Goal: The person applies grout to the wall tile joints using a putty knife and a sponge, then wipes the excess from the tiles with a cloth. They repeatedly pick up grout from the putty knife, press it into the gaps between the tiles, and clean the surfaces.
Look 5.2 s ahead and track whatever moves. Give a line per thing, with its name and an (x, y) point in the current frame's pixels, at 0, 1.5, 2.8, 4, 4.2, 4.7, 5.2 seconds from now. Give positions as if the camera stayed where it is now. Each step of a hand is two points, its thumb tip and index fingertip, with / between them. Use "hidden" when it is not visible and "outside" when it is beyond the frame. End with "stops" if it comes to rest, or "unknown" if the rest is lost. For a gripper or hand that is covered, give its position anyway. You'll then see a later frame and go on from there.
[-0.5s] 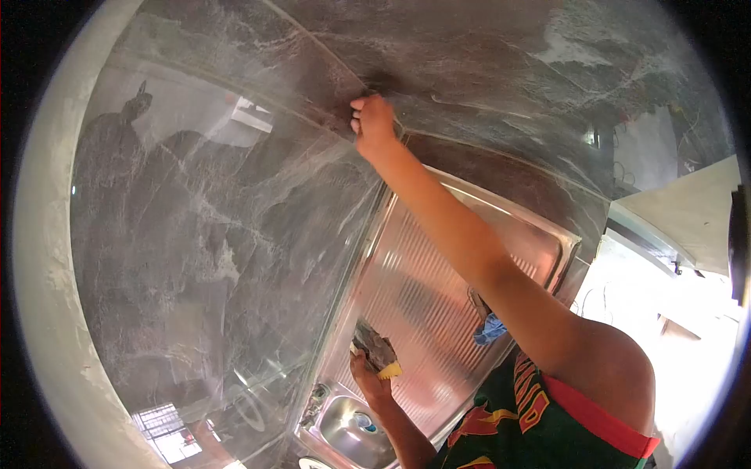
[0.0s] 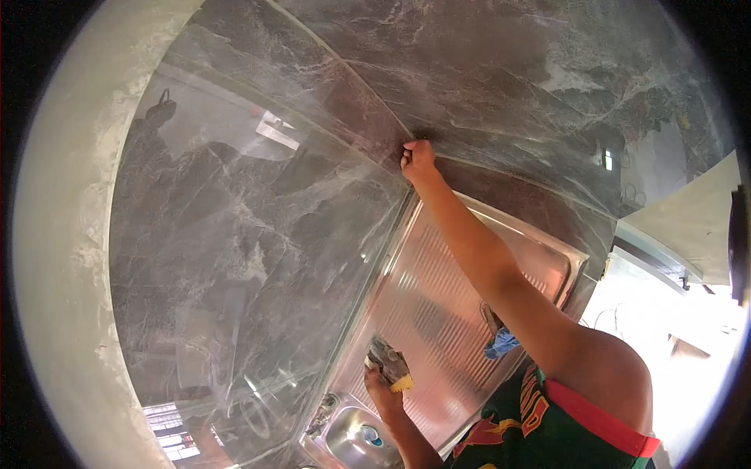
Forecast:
left hand: (376, 366)/(377, 351) (374, 352)/(370, 333) (373, 370)/(378, 356) (367, 357)/(364, 344) (372, 356)/(369, 340) (378, 360)/(376, 345) (379, 360)/(378, 344)
right hand: (410, 143)/(411, 144) (433, 323)/(397, 332) (381, 112)/(356, 73) (328, 170)/(292, 97) (245, 32)/outside (252, 5)/outside (288, 28)/outside

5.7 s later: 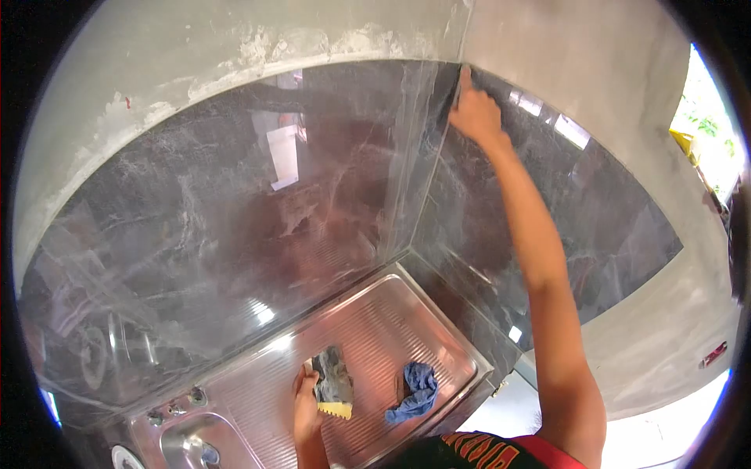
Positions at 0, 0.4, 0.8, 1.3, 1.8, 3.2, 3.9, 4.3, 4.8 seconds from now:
grout-covered scraper with yellow notched edge: (332, 382) (330, 385) (329, 389) (340, 395) (357, 385) (318, 392) (318, 399) (325, 414) (326, 439)
left hand: (313, 375)/(315, 361) (313, 378)/(315, 364) (311, 384)/(314, 371) (333, 383)/(339, 372) (335, 375)/(336, 363) (305, 386)/(310, 373) (305, 395)/(310, 381) (314, 408)/(320, 398) (319, 433)/(329, 427)
right hand: (457, 113)/(470, 73) (438, 168)/(451, 125) (407, 279)/(399, 255) (403, 381)/(377, 368) (402, 372)/(385, 368) (451, 115)/(468, 71) (431, 198)/(439, 163) (397, 359)/(375, 332) (406, 431)/(382, 419)

